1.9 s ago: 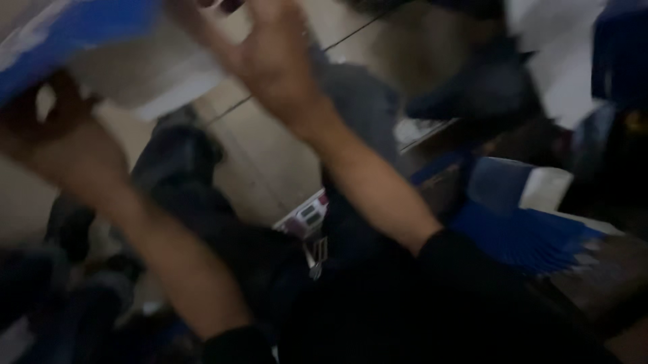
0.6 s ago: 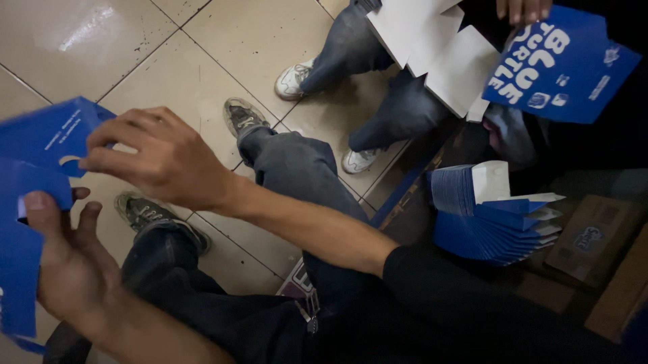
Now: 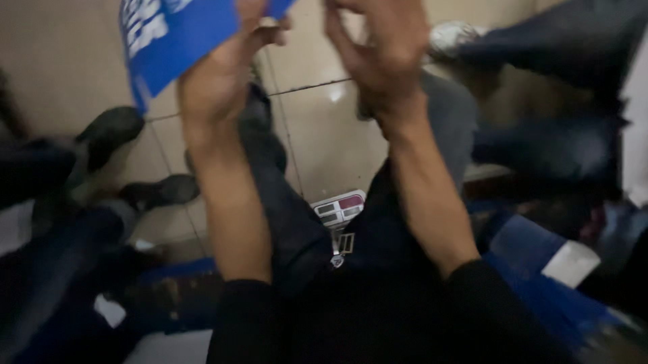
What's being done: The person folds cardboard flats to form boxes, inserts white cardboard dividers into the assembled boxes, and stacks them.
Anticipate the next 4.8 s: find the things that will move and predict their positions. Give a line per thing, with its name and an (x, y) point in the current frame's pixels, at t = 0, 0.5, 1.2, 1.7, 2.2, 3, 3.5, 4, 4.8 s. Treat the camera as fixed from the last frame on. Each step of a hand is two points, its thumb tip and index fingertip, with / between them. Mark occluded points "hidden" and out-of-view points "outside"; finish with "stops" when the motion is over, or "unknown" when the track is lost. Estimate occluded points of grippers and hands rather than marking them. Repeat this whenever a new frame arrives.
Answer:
blue and white cardboard box: (187, 35) (204, 49) (214, 53) (219, 38) outside (312, 8) (314, 41) (312, 62) (262, 4)
left hand: (249, 20)/(258, 1) (290, 25)/(287, 19) (295, 33)/(283, 23) (315, 18)/(299, 8) (334, 12)/outside outside outside outside outside
right hand: (331, 12)/(340, 6) outside (337, 3)/outside outside (313, 23)/outside (337, 2)/outside (345, 2)/(341, 0) outside outside

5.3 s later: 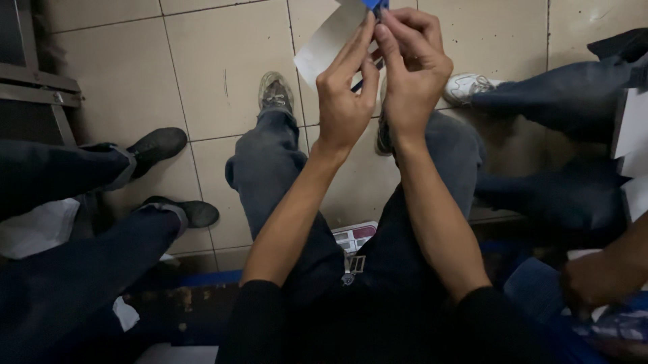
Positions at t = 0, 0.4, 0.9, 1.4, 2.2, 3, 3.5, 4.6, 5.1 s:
blue and white cardboard box: (339, 35) (364, 34) (340, 30) (355, 69) (383, 60) (403, 55) (378, 32) (391, 59) (400, 59)
left hand: (369, 54)/(370, 15) (339, 49)/(338, 19) (356, 34)/(347, 24) (321, 18)/(317, 3) (352, 30)/(351, 26) (361, 27)/(362, 20) (367, 25)/(365, 15) (375, 34)/(375, 32) (377, 34)/(374, 23)
right hand: (380, 31)/(380, 10) (344, 67)/(342, 18) (375, 30)/(390, 1) (423, 23)/(422, 12) (373, 31)/(379, 31) (379, 27)/(379, 22) (405, 13)/(394, 10) (389, 31)/(393, 27) (382, 37)/(387, 27)

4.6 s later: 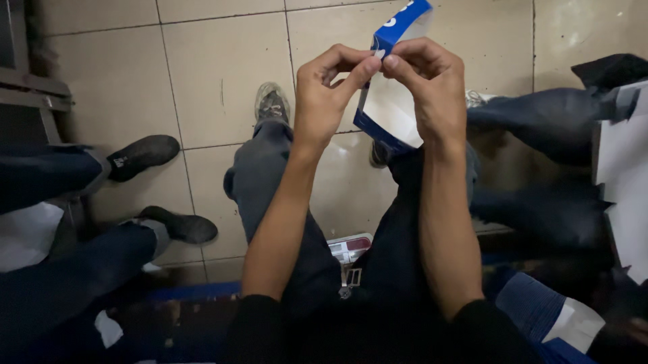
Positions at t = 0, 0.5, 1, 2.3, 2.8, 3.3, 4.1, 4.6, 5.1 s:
blue and white cardboard box: (390, 86) (398, 87) (417, 60) (363, 78) (382, 123) (381, 121) (374, 117) (381, 102) (334, 78)
left hand: (375, 63)/(375, 60) (377, 64)/(374, 54) (376, 57)/(366, 47) (309, 32)/(301, 30) (347, 53)/(338, 50) (338, 52)/(379, 45) (349, 65)/(357, 56) (351, 73)/(354, 65) (309, 73)/(309, 42)
right hand: (388, 60)/(391, 56) (381, 65)/(386, 56) (381, 59)/(379, 46) (380, 113)/(379, 104) (452, 63)/(432, 22) (448, 47)/(405, 37) (411, 61)/(397, 65) (407, 68)/(402, 52) unknown

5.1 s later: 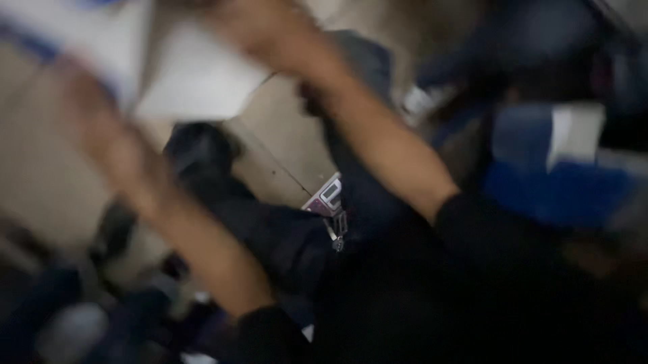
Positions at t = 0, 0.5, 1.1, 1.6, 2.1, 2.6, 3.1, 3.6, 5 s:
blue and white cardboard box: (147, 61) (243, 24) outside (423, 127) (394, 138) (567, 108) (559, 121) (552, 122) (582, 168)
left hand: (107, 76)/(86, 40) (194, 90)/(155, 43) (230, 50)/(230, 30) (376, 94)/(398, 66) (369, 104)/(372, 93) (378, 70)/(372, 55) (371, 78)/(365, 56) (367, 78)/(362, 56) (359, 104)/(366, 76)

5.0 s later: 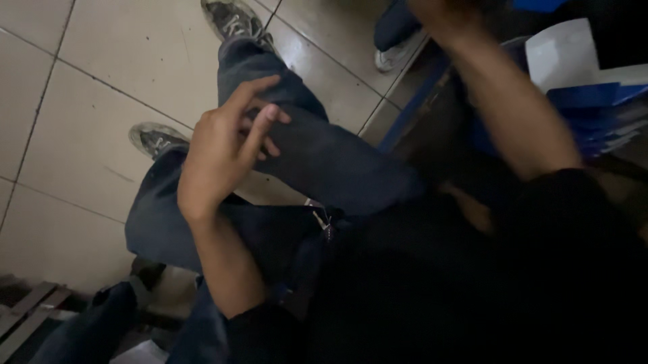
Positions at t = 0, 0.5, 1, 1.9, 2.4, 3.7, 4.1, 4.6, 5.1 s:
stack of cardboard flats: hidden hidden hidden (319, 64) (241, 225) (261, 200) (262, 195) (269, 188) (296, 175)
left hand: (277, 109)/(277, 78) (280, 107)/(279, 82) (283, 106)/(283, 81) (201, 116)/(197, 95) (183, 281)/(156, 273) (195, 257)/(163, 257) (199, 253)/(167, 267) (203, 254)/(186, 271) (206, 275)/(203, 287)

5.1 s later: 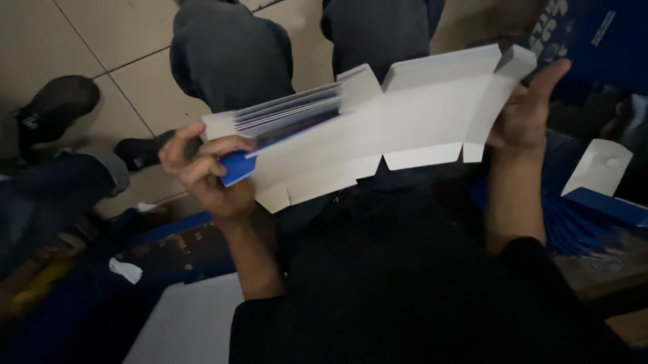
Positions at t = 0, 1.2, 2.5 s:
thin bunch of cardboard flats: (370, 136) (348, 216) (364, 200)
left hand: (234, 156)/(221, 166) (188, 258)/(194, 242) (268, 160)/(244, 150)
right hand: (564, 78)/(478, 91) (460, 96)/(452, 102) (333, 192)/(324, 150)

